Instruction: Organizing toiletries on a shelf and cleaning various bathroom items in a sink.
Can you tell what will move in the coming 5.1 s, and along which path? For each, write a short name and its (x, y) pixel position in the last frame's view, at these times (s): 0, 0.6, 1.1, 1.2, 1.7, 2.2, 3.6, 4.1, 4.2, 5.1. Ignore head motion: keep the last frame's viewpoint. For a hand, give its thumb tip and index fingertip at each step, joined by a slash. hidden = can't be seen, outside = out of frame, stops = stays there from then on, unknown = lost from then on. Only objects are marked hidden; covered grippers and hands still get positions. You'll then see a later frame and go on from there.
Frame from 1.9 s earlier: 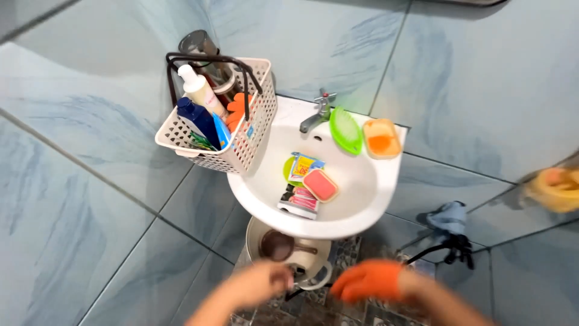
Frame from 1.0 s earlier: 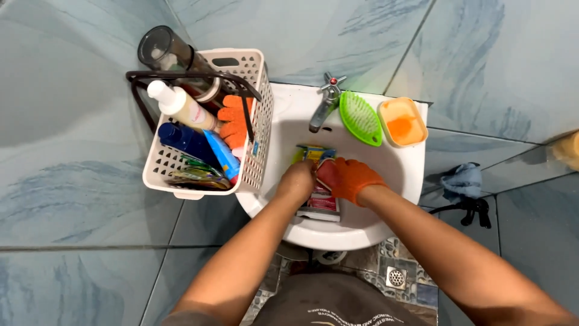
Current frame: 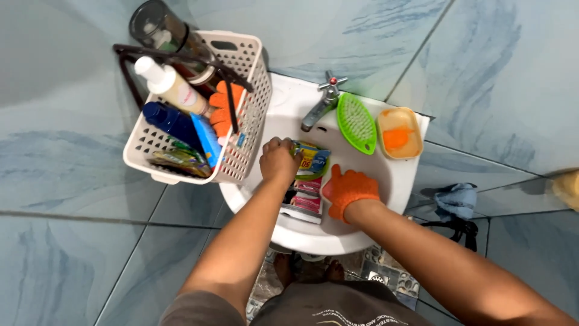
cream soap dish with pink soap: (327, 190) (393, 133) (407, 129) (408, 135) (404, 138) stops
blue and yellow shampoo sachets: (310, 160) (308, 164) (404, 97) (402, 101) (359, 117) stops
green oval soap dish: (318, 168) (318, 168) (318, 168) (318, 168) (318, 168) (302, 161) (325, 168) (317, 175) (319, 175) (333, 171)
orange soap piece: hidden hidden hidden hidden (310, 157) hidden (319, 170) (339, 153) (343, 149) (397, 103)
small teal soap piece: hidden hidden hidden hidden (309, 167) (309, 167) hidden hidden hidden (380, 118)
left hand: (300, 153)/(292, 148) (301, 164)/(296, 159) (393, 76)/(391, 61) (391, 80)/(391, 64) (344, 97)/(343, 82) (287, 160)/(282, 154) (299, 165)/(299, 159) (302, 179)/(304, 170) (302, 180)/(304, 170) (308, 172)/(311, 166)
right hand: (335, 211)/(338, 167) (389, 161)/(404, 120) (393, 145)/(417, 122) (402, 136)/(416, 125) (318, 198)/(304, 173) (309, 170)/(316, 170) (355, 162)/(349, 148) (317, 188)/(318, 173) (316, 188)/(316, 176) (409, 88)/(405, 91)

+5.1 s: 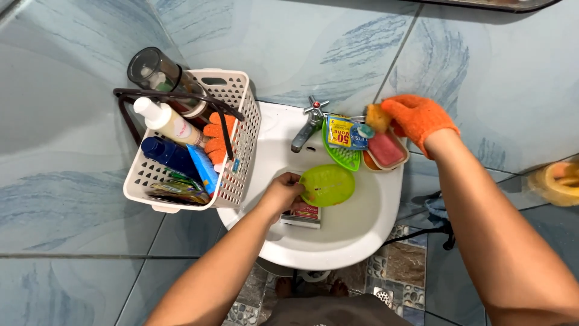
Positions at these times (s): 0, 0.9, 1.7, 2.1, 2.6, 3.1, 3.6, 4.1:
orange soap piece: (377, 118) (374, 115) (359, 121) (362, 122) (376, 126) (384, 132) (390, 136) (413, 144)
small teal soap piece: (365, 131) (369, 154) stops
right hand: (387, 104)/(384, 107) (395, 95)/(393, 97) (361, 113)/(354, 97) (376, 128)/(365, 117) (393, 139)/(402, 108) (409, 139)/(403, 132) (401, 162)/(409, 124) (437, 145)/(412, 147)

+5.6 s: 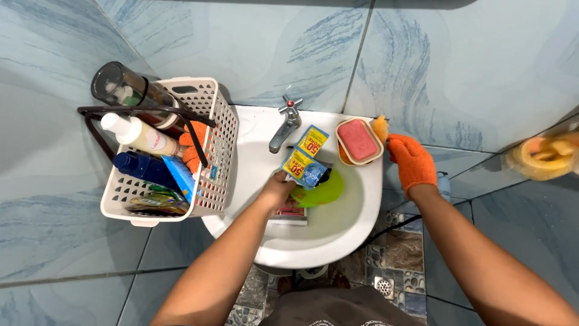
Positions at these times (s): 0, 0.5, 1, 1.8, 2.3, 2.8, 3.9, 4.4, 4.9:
green oval soap dish: (320, 189) (319, 196) (318, 213) (311, 208) (303, 201) (303, 201) (303, 201) (294, 198) (281, 164)
orange soap piece: (381, 128) (413, 163) (336, 198) (320, 209) stops
small teal soap piece: (340, 147) (340, 147) (340, 147) hidden hidden (329, 206) (323, 125) stops
chrome cross tap handle: (289, 104) (289, 104) (289, 104) (289, 104) (289, 104) (289, 104) (289, 104) (289, 104) (289, 87)
left hand: (297, 183)/(300, 175) (295, 189)/(299, 182) (296, 204)/(299, 196) (302, 213)/(305, 203) (299, 209)/(304, 206) (335, 215)/(338, 209) (316, 138)/(316, 130) (267, 190)/(267, 192) (261, 164)/(259, 154)
right hand: (394, 143)/(388, 140) (420, 139)/(427, 129) (358, 187)/(352, 178) (342, 210)/(344, 197) (358, 243)/(345, 214) (354, 237)/(350, 219) (420, 184)/(403, 181) (299, 162)/(293, 150) (288, 100)/(294, 93)

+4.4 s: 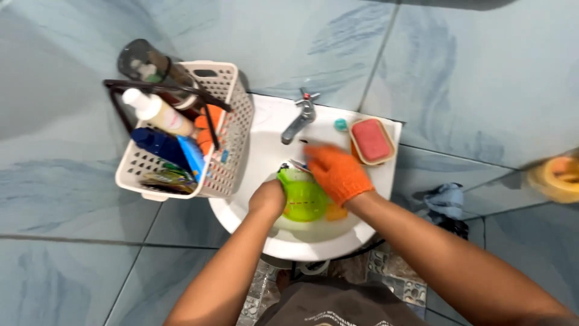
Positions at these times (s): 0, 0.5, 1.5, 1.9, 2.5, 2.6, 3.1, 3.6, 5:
green oval soap dish: (305, 199) (295, 164) (289, 162) (286, 161) (294, 161) (289, 161) (286, 163) (284, 159) (282, 158)
chrome cross tap handle: (307, 97) (308, 87) (295, 102) stops
left hand: (277, 188)/(278, 190) (274, 162)/(273, 152) (269, 156)/(273, 157) (269, 155)/(275, 155) (271, 154)/(278, 153) (268, 152)/(275, 151) (268, 153)/(277, 152) (265, 153)/(272, 151) (256, 153)/(272, 157)
right hand: (313, 164)/(308, 151) (307, 99)/(313, 93) (280, 189)/(270, 177) (282, 189)/(282, 181) (284, 185)/(272, 173) (285, 186)/(275, 176) (283, 194)/(281, 186) (279, 187)/(276, 180) (280, 188)/(271, 175)

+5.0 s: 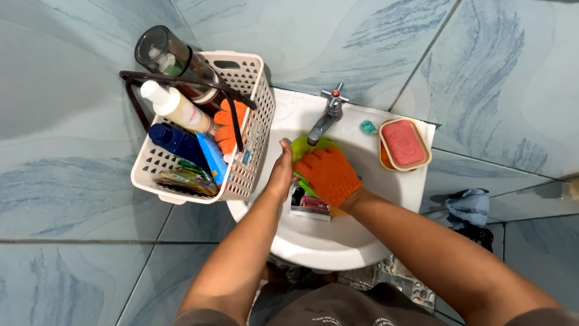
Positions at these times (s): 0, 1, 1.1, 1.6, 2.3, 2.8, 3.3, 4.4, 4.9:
green oval soap dish: (312, 153) (301, 159) (305, 158) (309, 160) (306, 167) (312, 182) (312, 185) (313, 174) (313, 177)
left hand: (283, 145)/(296, 150) (276, 147)/(291, 158) (280, 148)/(296, 155) (292, 150)/(297, 156) (300, 143)/(302, 143) (305, 151)/(311, 148) (306, 154)/(307, 151) (301, 153)/(303, 153) (294, 152)/(302, 158)
right hand: (307, 184)/(298, 170) (308, 183)/(305, 171) (303, 181)/(301, 172) (307, 183)/(308, 182) (314, 173)/(310, 168) (311, 156)/(309, 162) (309, 156)/(308, 166) (314, 170)/(314, 169) (331, 145)/(327, 157)

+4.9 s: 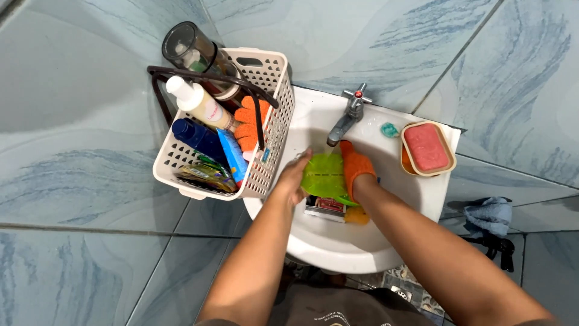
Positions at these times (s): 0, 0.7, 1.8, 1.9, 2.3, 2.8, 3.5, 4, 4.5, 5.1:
green oval soap dish: (325, 175) (312, 160) (325, 174) (325, 175) (324, 180) (322, 180) (321, 180) (323, 180) (324, 181) (329, 192)
left hand: (308, 149)/(314, 155) (293, 156)/(311, 152) (318, 162)/(322, 151) (318, 163)/(322, 154) (318, 164)/(322, 158) (317, 164)/(320, 157) (316, 162)/(320, 157) (318, 164)/(323, 162) (319, 162)/(324, 160) (318, 155)/(322, 159)
right hand: (345, 143)/(339, 155) (307, 187)/(299, 167) (333, 167)/(332, 158) (334, 162)/(337, 150) (329, 160)/(334, 157) (329, 160)/(334, 155) (335, 161)/(335, 153) (339, 163)/(335, 155) (339, 164)/(335, 154) (321, 163)/(330, 160)

